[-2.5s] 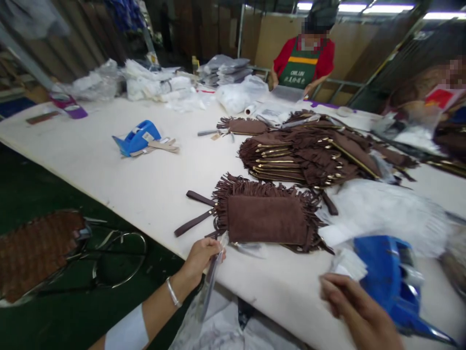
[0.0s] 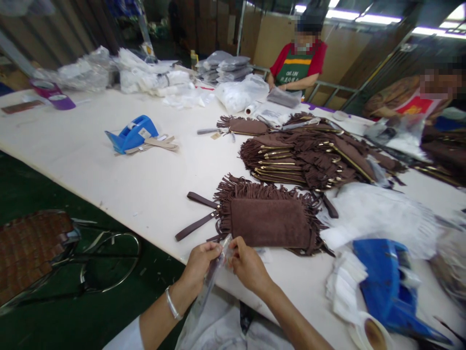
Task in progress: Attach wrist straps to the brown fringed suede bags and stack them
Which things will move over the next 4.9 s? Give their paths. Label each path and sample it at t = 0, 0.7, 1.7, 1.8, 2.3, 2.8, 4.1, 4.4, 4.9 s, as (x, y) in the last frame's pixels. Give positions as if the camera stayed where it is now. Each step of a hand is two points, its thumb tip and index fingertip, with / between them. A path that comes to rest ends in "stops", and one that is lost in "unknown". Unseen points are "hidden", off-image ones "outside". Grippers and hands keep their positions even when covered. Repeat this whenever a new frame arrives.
wrist strap in clear plastic sleeve: (209, 282) (213, 283) (222, 271) (222, 269) (222, 268) (224, 270) (208, 295) (211, 299) (211, 300)
left hand: (225, 248)/(223, 253) (227, 252)/(225, 256) (224, 254)/(223, 253) (223, 254)/(223, 253) (224, 253)/(224, 252) (226, 255)/(228, 255) (226, 257)/(227, 258) (226, 258)/(226, 257) (228, 261)/(229, 261)
right hand: (239, 260)/(231, 249) (230, 252)/(231, 262) (227, 256)/(229, 261) (226, 257)/(228, 261) (228, 254)/(226, 261) (229, 248)/(227, 264) (231, 255)/(230, 265) (234, 254)/(229, 260) (233, 254)/(230, 261)

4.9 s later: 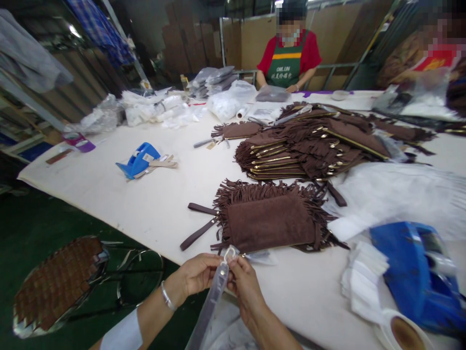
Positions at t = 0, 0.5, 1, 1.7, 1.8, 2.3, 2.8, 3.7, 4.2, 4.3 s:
wrist strap in clear plastic sleeve: (210, 303) (209, 303) (208, 306) (202, 307) (202, 307) (190, 313) (189, 315) (196, 309) (203, 304) (202, 302)
left hand: (226, 264)/(228, 265) (224, 263)/(224, 266) (228, 265)/(225, 272) (217, 256)/(224, 267) (218, 258)/(224, 269) (221, 279)/(221, 280) (218, 281)/(219, 282) (229, 269)/(224, 268) (227, 271)/(230, 267) (227, 269)/(230, 267)
right hand: (228, 257)/(229, 264) (229, 260)/(231, 269) (229, 260)/(229, 267) (243, 265)/(240, 264) (256, 262)/(251, 253) (265, 249)/(253, 237) stops

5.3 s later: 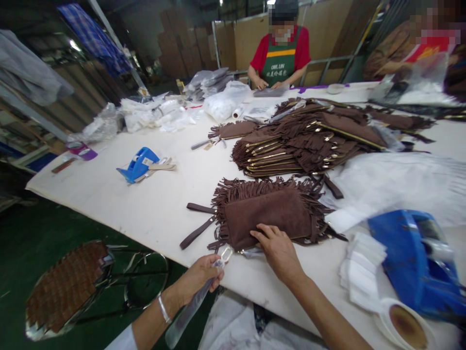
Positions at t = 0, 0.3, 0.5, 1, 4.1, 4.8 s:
brown fringed suede bag: (267, 216) (267, 216) (267, 216) (267, 216) (270, 194) hidden
wrist strap in clear plastic sleeve: (195, 301) (220, 268) (219, 271) (204, 303) hidden hidden
left hand: (226, 269)/(226, 266) (229, 256)/(228, 266) (232, 258)/(227, 266) (226, 258)/(227, 270) unknown
right hand: (259, 243)/(251, 232) (259, 243)/(252, 233) (259, 243)/(251, 232) (261, 244)/(251, 232) (251, 209)/(257, 203) unknown

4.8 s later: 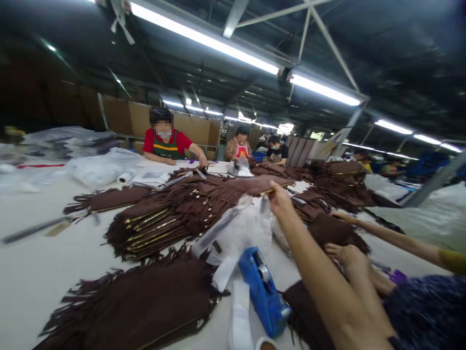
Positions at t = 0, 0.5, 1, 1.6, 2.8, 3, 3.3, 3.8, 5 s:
brown fringed suede bag: (135, 306) (135, 306) (132, 314) (127, 349) outside stops
small translucent plastic sleeve: hidden hidden hidden hidden hidden hidden hidden (238, 335) (238, 299)

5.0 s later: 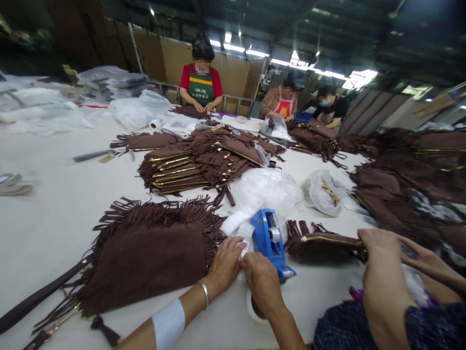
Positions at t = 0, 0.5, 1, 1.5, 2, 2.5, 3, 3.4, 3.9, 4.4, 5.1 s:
small translucent plastic sleeve: (244, 247) (243, 276) (204, 295) outside outside outside outside outside outside outside outside
left hand: (240, 260)/(249, 245) (238, 260)/(248, 246) (196, 321)/(196, 307) outside outside outside outside outside outside outside outside
right hand: (246, 260)/(245, 268) (246, 293)/(246, 299) (216, 293)/(216, 290) (123, 338)/(141, 347) outside outside (77, 341)/(81, 343) outside outside outside outside

